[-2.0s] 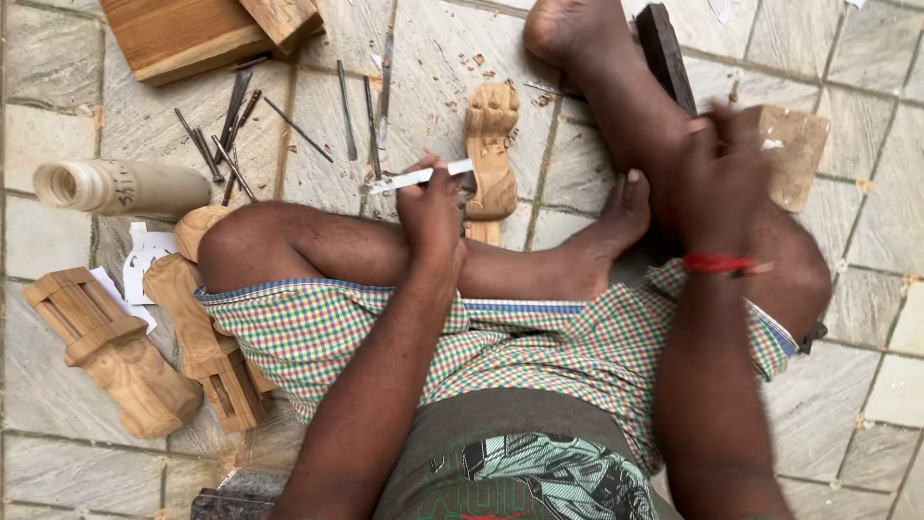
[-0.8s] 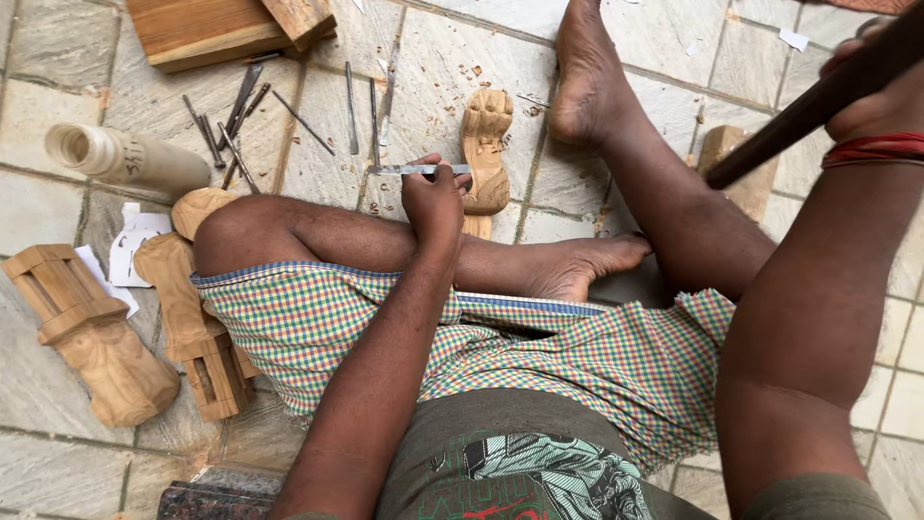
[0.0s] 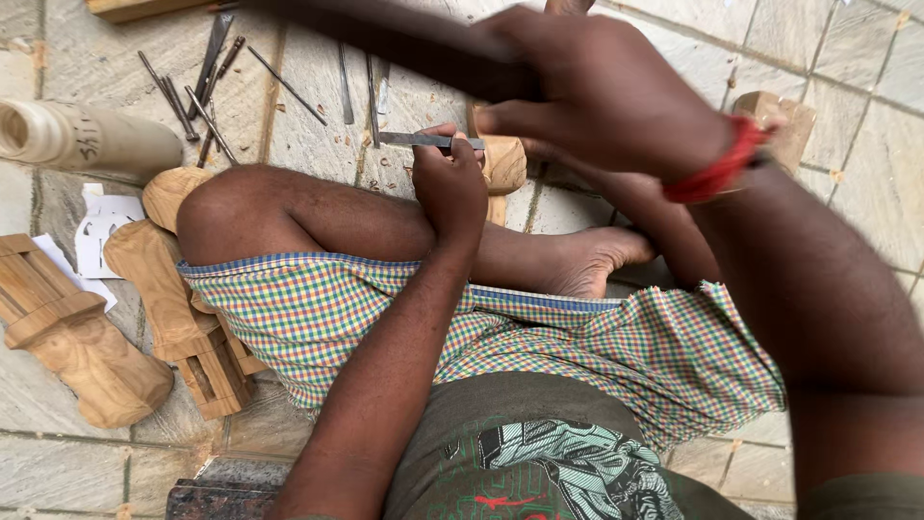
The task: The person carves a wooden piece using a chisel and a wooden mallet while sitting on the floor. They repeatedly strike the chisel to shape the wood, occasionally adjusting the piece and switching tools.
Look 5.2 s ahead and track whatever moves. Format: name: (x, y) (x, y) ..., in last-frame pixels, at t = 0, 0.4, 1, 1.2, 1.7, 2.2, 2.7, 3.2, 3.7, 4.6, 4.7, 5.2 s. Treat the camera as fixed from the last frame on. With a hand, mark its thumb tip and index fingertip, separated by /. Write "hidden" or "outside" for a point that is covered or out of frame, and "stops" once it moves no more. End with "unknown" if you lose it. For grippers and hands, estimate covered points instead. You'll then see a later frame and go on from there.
dark wooden mallet stick: (433, 52) (415, 97) (394, 89) (436, 98) (432, 89) (421, 85) (463, 95) (454, 85) (435, 86) (501, 88) (491, 87) (470, 81)
right hand: (488, 121)/(482, 37) (425, 107)/(382, 70) (421, 102)/(365, 67) (443, 104)/(400, 79) (446, 106)/(396, 76) (441, 110)/(387, 70) (455, 107)/(403, 75) (447, 106)/(396, 71) (445, 123)/(393, 64) (467, 111)/(422, 80) (455, 111)/(403, 71) (462, 110)/(406, 64)

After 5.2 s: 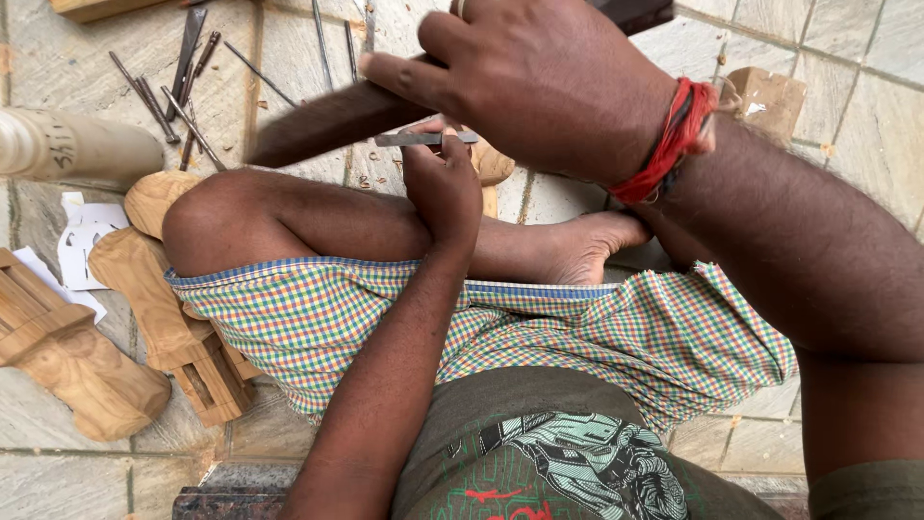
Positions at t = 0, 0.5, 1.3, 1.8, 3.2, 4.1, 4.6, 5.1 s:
dark wooden mallet stick: (459, 81) (452, 83) (482, 84) (498, 81) (465, 98) (495, 87) (471, 86) (483, 106)
right hand: (452, 112)/(393, 68) (447, 114)/(385, 70) (443, 114)/(391, 80) (462, 109)/(413, 80) (450, 117)/(395, 82) (462, 108)/(407, 80) (459, 111)/(393, 85) (471, 126)/(409, 102)

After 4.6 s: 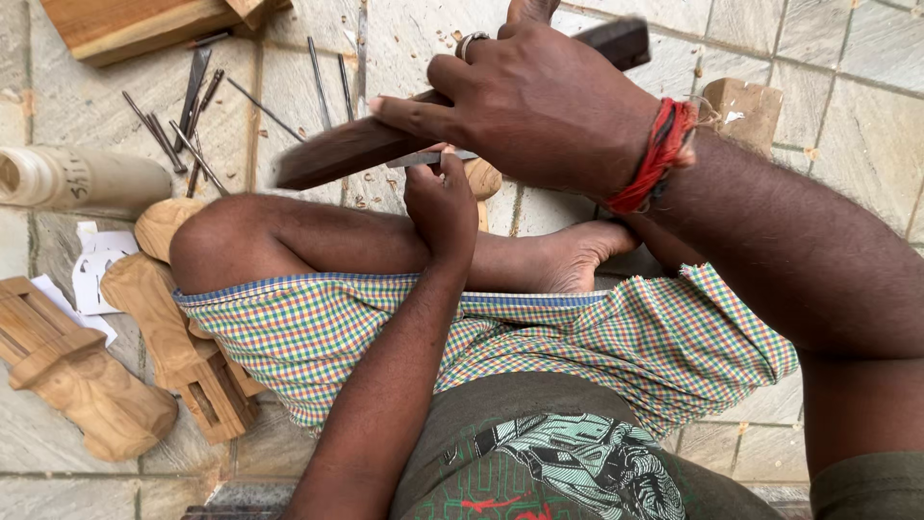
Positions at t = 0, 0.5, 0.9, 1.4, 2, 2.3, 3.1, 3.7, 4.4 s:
flat metal chisel: (430, 157) (432, 170) (436, 184) (429, 183) (406, 164) (377, 146) (462, 191) (467, 177) (467, 182)
dark wooden mallet stick: (462, 108) (474, 126) (502, 127) (482, 135) (584, 94) (735, 129) (638, 96) (502, 255) (505, 259)
left hand: (448, 160)/(443, 161) (447, 164)/(444, 168) (445, 165)/(448, 176) (440, 173)/(449, 188) (425, 164)/(423, 149) (408, 139)/(400, 129) (461, 199)/(473, 194) (453, 215)/(465, 203) (450, 203)/(466, 202)
right hand: (452, 131)/(390, 112) (464, 145)/(406, 126) (474, 153)/(414, 140) (478, 167)/(414, 154) (619, 136)/(618, 66) (723, 111)/(718, 100) (632, 156)/(668, 94) (535, 276)/(521, 218) (536, 301)/(528, 230)

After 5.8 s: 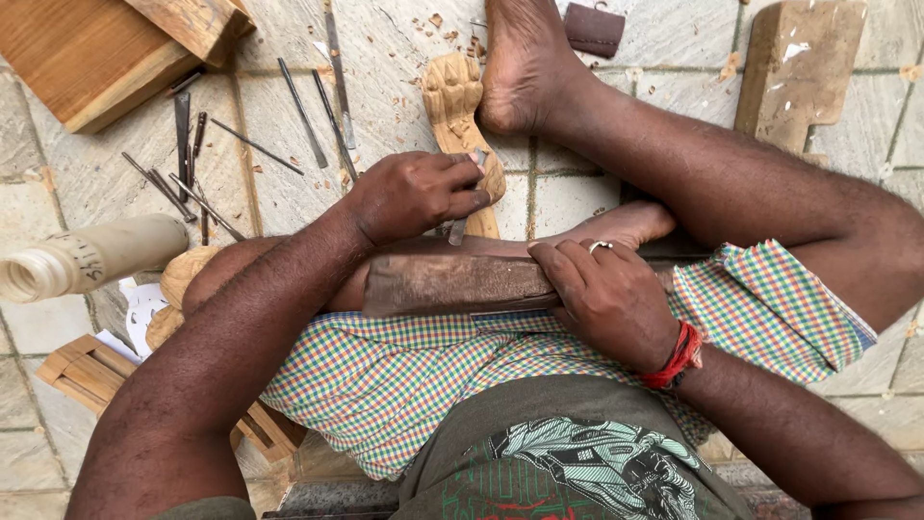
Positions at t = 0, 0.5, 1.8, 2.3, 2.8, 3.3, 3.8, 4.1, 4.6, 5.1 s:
flat metal chisel: (465, 199) (462, 204) (436, 151) (402, 115) (425, 144) (506, 175) (502, 157) (474, 149) (429, 160) (441, 153)
dark wooden mallet stick: (513, 283) (506, 289) (553, 228) (759, 113) (738, 118) (757, 118) (762, 123) (747, 129) (703, 128) (631, 168)
carved wooden lion-paw leg: (461, 137) (461, 137) (461, 137) (461, 137) (461, 137) (503, 133) (506, 125) (498, 135) (484, 170) (484, 170)
left hand: (464, 199)/(485, 195) (456, 199)/(475, 199) (436, 136)/(447, 126) (430, 122)/(427, 99) (440, 136)/(430, 134) (515, 209)/(479, 131) (512, 200)/(483, 124) (505, 166)/(470, 127) (430, 139)/(423, 132) (465, 159)/(458, 148)
right hand: (555, 304)/(536, 247) (552, 317)/(536, 257) (587, 263)/(587, 218) (726, 120)/(706, 123) (710, 129)/(704, 128) (716, 140)/(720, 133) (715, 157)/(723, 143) (699, 173)/(713, 139) (663, 178)/(693, 112) (593, 207)/(662, 123)

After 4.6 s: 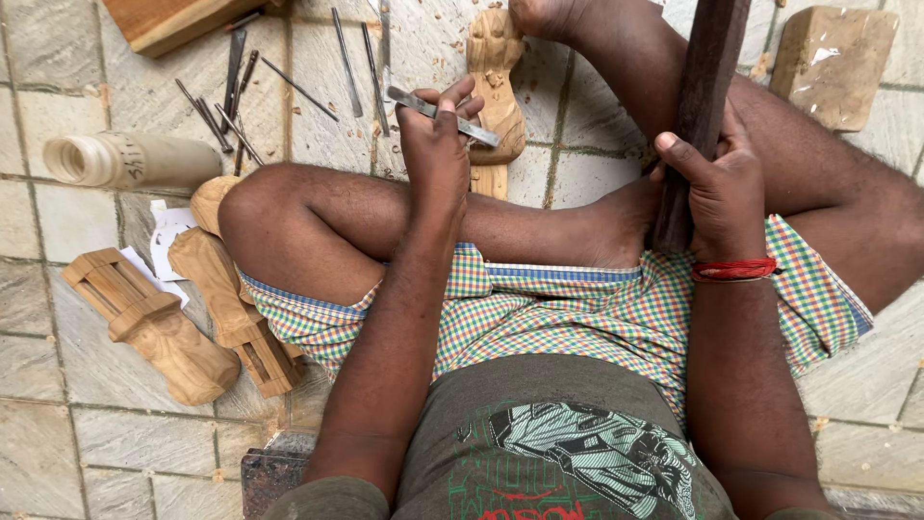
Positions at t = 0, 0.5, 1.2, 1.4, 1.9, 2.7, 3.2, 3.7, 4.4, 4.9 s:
flat metal chisel: (442, 117) (455, 111) (459, 113) (454, 111) (473, 116) (468, 122) (466, 120) (440, 106) (466, 107) (473, 110)
dark wooden mallet stick: (700, 101) (633, 90) (459, 71) (495, 55) (530, 68) (512, 83) (500, 86) (462, 76) (483, 70) (508, 66)
left hand: (446, 95)/(440, 91) (476, 119)/(471, 108) (475, 119)/(467, 113) (474, 120)/(465, 114) (481, 117)/(470, 127) (475, 118)/(460, 133) (476, 119)/(455, 133) (463, 110)/(439, 114) (481, 108)/(457, 111) (482, 110)/(459, 110)
right hand: (661, 142)/(692, 92) (595, 136)/(665, 39) (477, 97)/(431, 40) (491, 81)/(445, 37) (520, 80)/(463, 42) (515, 82)/(453, 51) (513, 95)/(455, 65) (509, 120)/(459, 36) (473, 91)/(430, 48) (497, 76)/(459, 39)

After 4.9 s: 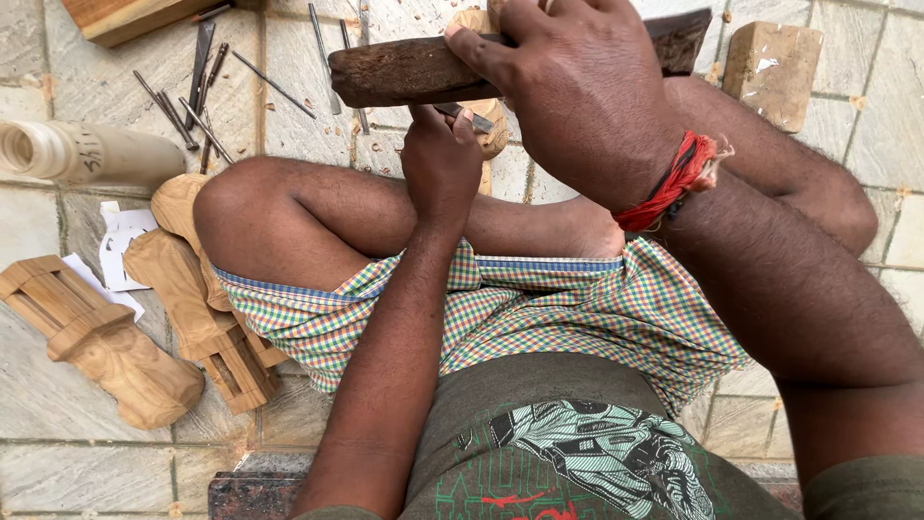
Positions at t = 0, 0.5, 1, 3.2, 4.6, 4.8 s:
flat metal chisel: (456, 113) (443, 97) (459, 99) (459, 83) (507, 132) (513, 154)
dark wooden mallet stick: (517, 61) (495, 36) (513, 38) (507, 14) (803, 113) (809, 104)
left hand: (466, 113)/(441, 113) (460, 100)/(444, 91) (470, 101)/(449, 92) (475, 89)/(449, 81) (487, 125)/(507, 110) (491, 146)/(532, 134)
right hand: (505, 70)/(470, 31) (511, 77)/(478, 11) (507, 60)/(470, 10) (519, 50)/outside (801, 115)/(773, 123) (803, 118)/(780, 120)

